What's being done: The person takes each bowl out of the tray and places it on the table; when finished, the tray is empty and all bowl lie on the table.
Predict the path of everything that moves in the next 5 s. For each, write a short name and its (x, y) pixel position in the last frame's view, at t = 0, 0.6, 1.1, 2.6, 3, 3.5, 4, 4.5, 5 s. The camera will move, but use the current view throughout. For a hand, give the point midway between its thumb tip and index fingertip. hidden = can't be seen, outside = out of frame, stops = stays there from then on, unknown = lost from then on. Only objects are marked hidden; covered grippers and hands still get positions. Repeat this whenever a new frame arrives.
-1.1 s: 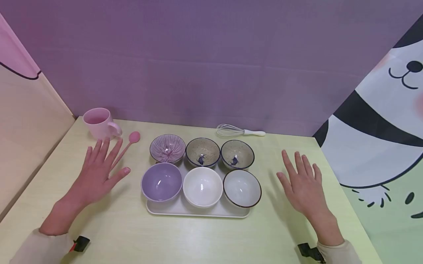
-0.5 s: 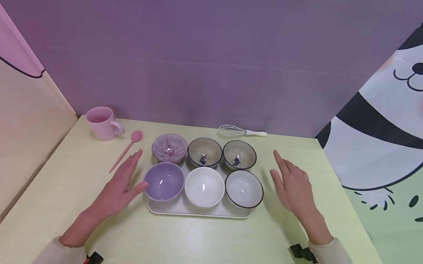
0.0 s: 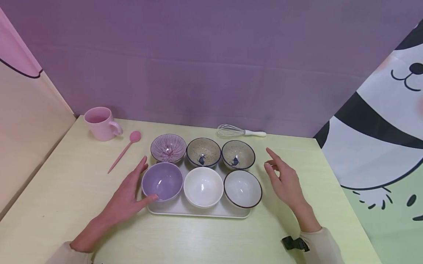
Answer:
beige bowl with blue motif: (238, 155) (238, 155) (238, 155) (239, 155) (244, 154) (261, 155) (278, 158) (296, 159) (308, 160)
left hand: (162, 174) (166, 184) (167, 190) unknown
right hand: (272, 156) (261, 153) (258, 152) (258, 154) (264, 152) (280, 155) (297, 159) (314, 161) (327, 164)

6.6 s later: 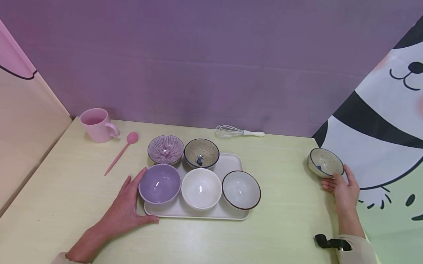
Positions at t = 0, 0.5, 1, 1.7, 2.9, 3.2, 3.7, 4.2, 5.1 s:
right hand: (343, 168) (343, 168) (344, 168) (340, 168) (286, 176) (271, 181) (262, 184) (260, 185) (265, 184)

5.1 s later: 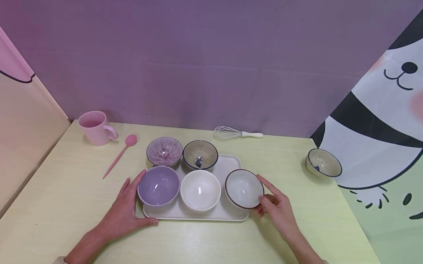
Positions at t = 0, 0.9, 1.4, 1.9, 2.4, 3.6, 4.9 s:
white bowl with dark rim: (245, 189) (268, 179) (281, 177) (291, 175) (293, 172) (293, 162) (293, 162)
right hand: (264, 185) (288, 178) (302, 177) (310, 178) (313, 175) (306, 169) (299, 171)

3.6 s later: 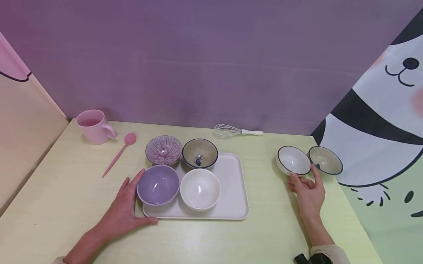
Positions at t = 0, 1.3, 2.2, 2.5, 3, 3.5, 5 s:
right hand: (306, 167) (300, 169) (274, 173) (263, 174) (245, 179) (231, 182) (225, 184)

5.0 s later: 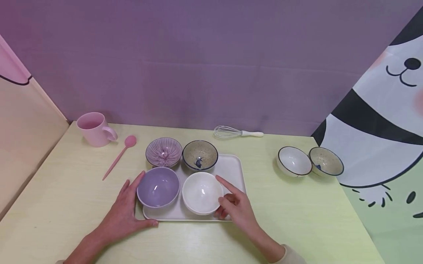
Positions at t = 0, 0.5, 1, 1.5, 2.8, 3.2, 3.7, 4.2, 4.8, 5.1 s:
plain white bowl: (203, 193) (214, 191) (232, 185) (251, 180) (261, 169) (261, 165) (261, 159) stops
right hand: (225, 185) (236, 185) (256, 182) (273, 178) (282, 170) (281, 166) (281, 161) (281, 160) (282, 162) (275, 164)

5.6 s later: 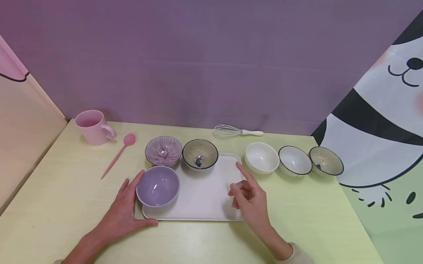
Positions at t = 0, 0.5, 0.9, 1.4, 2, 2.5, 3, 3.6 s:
solid purple bowl: (158, 186) (158, 186) (158, 186) (158, 186) (157, 187) (167, 189) (198, 184) (231, 186)
right hand: (241, 173) (206, 185) (192, 184) (183, 179) (182, 179) (194, 178) (223, 175) (255, 179)

